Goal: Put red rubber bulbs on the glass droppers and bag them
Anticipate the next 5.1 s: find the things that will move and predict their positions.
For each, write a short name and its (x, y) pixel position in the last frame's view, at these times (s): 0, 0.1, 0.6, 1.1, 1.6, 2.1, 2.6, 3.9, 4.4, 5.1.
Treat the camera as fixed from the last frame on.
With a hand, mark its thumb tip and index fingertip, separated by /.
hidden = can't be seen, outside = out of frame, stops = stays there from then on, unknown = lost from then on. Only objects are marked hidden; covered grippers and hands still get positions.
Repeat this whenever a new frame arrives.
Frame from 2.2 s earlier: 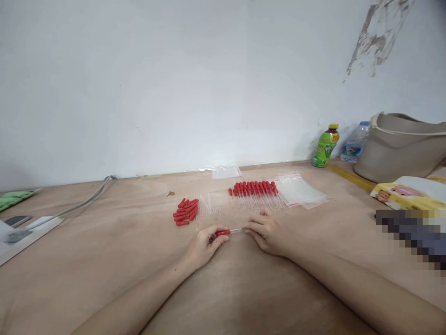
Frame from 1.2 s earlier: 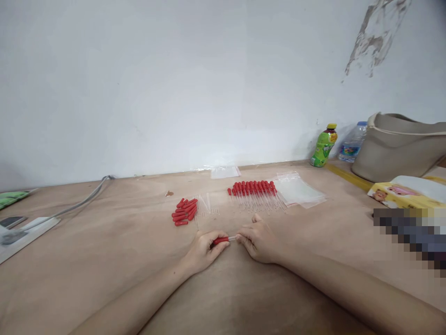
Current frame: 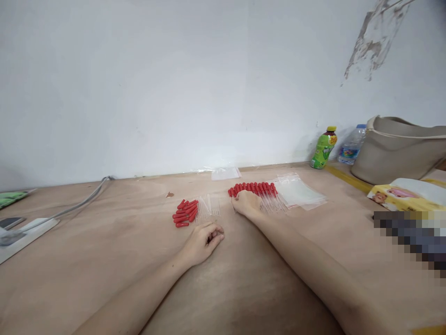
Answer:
red rubber bulb: hidden hidden hidden hidden hidden (199, 233) (216, 235) (223, 234) (225, 238) (225, 243)
clear glass dropper tube: hidden hidden hidden hidden (255, 215) (254, 216) (246, 222) (239, 231) (240, 236) (239, 241)
left hand: (222, 235)/(224, 236) (222, 235)/(224, 236) (221, 236)/(223, 237) (215, 236)/(218, 234) (186, 222)/(185, 227) (196, 233)/(198, 237) (220, 237)/(221, 238) (229, 238)/(230, 233) (231, 242)/(232, 240) (231, 245)/(233, 245)
right hand: (234, 197)/(238, 202) (235, 197)/(238, 202) (220, 203)/(224, 203) (225, 204)/(228, 204) (262, 217)/(260, 218) (262, 218)/(259, 219) (256, 224)/(250, 223) (249, 232)/(246, 233) (250, 236)/(246, 238) (246, 238)/(251, 249)

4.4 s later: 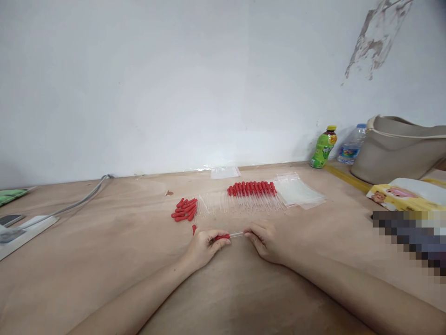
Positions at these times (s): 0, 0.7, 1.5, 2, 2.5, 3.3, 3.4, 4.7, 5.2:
red rubber bulb: (224, 236) (224, 241) (230, 220) (235, 190) hidden hidden hidden hidden hidden
red rubber bulb: (194, 229) (194, 229) (194, 229) (194, 229) (201, 227) (213, 224) (217, 226) (224, 237) (221, 231)
clear glass dropper tube: hidden hidden hidden hidden hidden (238, 205) (241, 211) (237, 236) (237, 230)
left hand: (229, 240)/(231, 239) (230, 243)/(232, 243) (223, 237)/(225, 224) (224, 240)/(226, 238) (210, 229)/(205, 229) (215, 226)/(219, 224) (220, 227)/(223, 226) (228, 240)/(231, 243) (224, 236)/(227, 232)
right hand: (249, 234)/(245, 236) (245, 236)/(250, 247) (249, 229)/(252, 237) (237, 195)/(239, 201) (230, 200)/(232, 202) (240, 206)/(238, 208) (248, 216)/(242, 215) (245, 235)/(240, 239) (248, 231)/(244, 233)

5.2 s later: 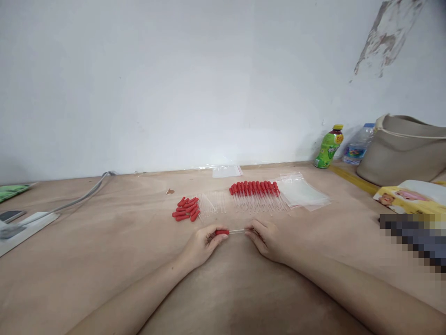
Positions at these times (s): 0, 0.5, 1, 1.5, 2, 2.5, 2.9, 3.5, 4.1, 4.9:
red rubber bulb: (222, 232) (224, 237) (223, 236) (243, 194) (229, 189) stops
clear glass dropper tube: (238, 231) (239, 236) (238, 236) (249, 206) hidden hidden hidden hidden hidden hidden
clear glass dropper tube: hidden hidden hidden hidden hidden hidden hidden (243, 217) (242, 230) (239, 234)
left hand: (226, 236)/(228, 232) (228, 240)/(230, 237) (227, 239)/(230, 236) (220, 233)/(220, 235) (219, 234)/(221, 235) (220, 234)/(221, 235) (205, 222)/(204, 223) (199, 214)/(194, 217) (224, 234)/(228, 233) (228, 237)/(231, 240)
right hand: (250, 232)/(246, 234) (247, 235)/(246, 239) (244, 236)/(246, 244) (249, 205)/(251, 214) (232, 197)/(233, 201) (227, 198)/(230, 200) (225, 201)/(227, 203) (256, 222)/(251, 221) (251, 231)/(248, 232) (247, 234)/(243, 237)

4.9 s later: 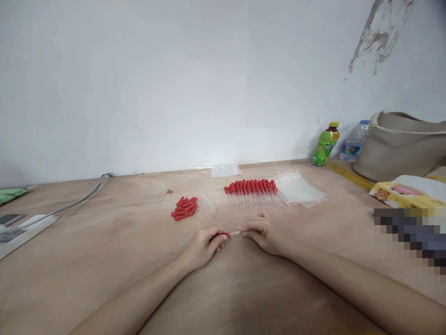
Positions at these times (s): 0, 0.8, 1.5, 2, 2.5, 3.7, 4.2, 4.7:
red rubber bulb: (225, 234) (223, 235) (220, 231) (222, 238) (221, 237) (227, 190) hidden hidden
clear glass dropper tube: (238, 233) (237, 234) (236, 231) (238, 235) (235, 236) (231, 201) hidden hidden
right hand: (245, 232)/(241, 235) (244, 233)/(248, 242) (247, 232)/(244, 235) (244, 233)/(248, 242) (239, 231)/(244, 247) (233, 196)/(235, 204) (230, 196)/(233, 200) (213, 199)/(217, 199)

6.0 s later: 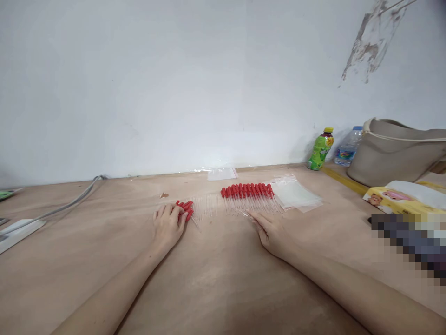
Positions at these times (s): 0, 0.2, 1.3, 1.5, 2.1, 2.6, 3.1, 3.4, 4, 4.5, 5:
red rubber bulb: hidden hidden (219, 235) (220, 239) (216, 221) (218, 224) (220, 226) (220, 225) (251, 183) stops
clear glass dropper tube: (247, 215) (250, 215) (234, 235) (235, 237) (230, 220) (232, 222) (232, 224) (232, 223) (258, 197) (259, 198) hidden
left hand: (186, 212)/(183, 214) (189, 213)/(187, 215) (223, 238)/(225, 237) (224, 239)/(226, 242) (221, 224)/(222, 220) (224, 226)/(226, 224) (226, 228)/(228, 225) (225, 228)/(227, 225) (213, 224)/(215, 218) (209, 221)/(211, 219) (192, 206)/(191, 205)
right hand: (257, 222)/(246, 215) (258, 221)/(249, 218) (243, 238)/(237, 238) (242, 238)/(236, 238) (236, 222)/(234, 222) (238, 221)/(237, 223) (237, 222)/(239, 227) (236, 222)/(239, 229) (257, 194)/(260, 201) (257, 192)/(263, 199) (217, 214)/(219, 216)

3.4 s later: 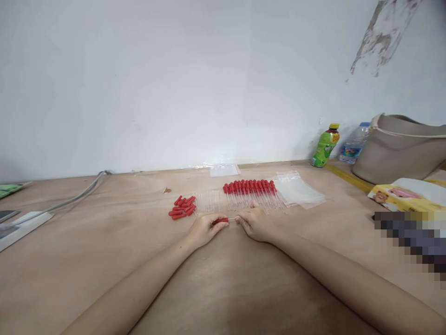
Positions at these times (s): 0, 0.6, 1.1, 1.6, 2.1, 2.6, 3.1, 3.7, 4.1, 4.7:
red rubber bulb: (222, 220) (254, 178) stops
clear glass dropper tube: (234, 219) (260, 194) (262, 194) hidden hidden hidden hidden hidden hidden hidden
red rubber bulb: hidden hidden hidden hidden hidden hidden (177, 189) (174, 183) (210, 207) (219, 219)
clear glass dropper tube: hidden hidden hidden hidden (201, 216) (237, 225) (238, 224) (237, 224) (238, 218) (235, 219)
red rubber bulb: hidden hidden hidden hidden hidden hidden (182, 221) (180, 235) hidden hidden
red rubber bulb: hidden hidden hidden hidden hidden (199, 201) (200, 204) (208, 211) stops
left hand: (227, 223)/(229, 220) (215, 219)/(217, 213) (211, 216)/(213, 214) (194, 201)/(193, 201) (192, 203)/(189, 196) (202, 204)/(202, 198) (186, 189)/(181, 190) (177, 183)/(174, 182) (207, 209)/(212, 204) (217, 221)/(222, 223)
right hand: (238, 217)/(241, 224) (260, 190)/(262, 197) (259, 188)/(265, 195) (219, 209)/(221, 212) (205, 219)/(208, 222) (244, 227)/(248, 232) (246, 229)/(249, 227) (243, 226)/(244, 229) (249, 220)/(248, 224) (248, 222)/(237, 221)

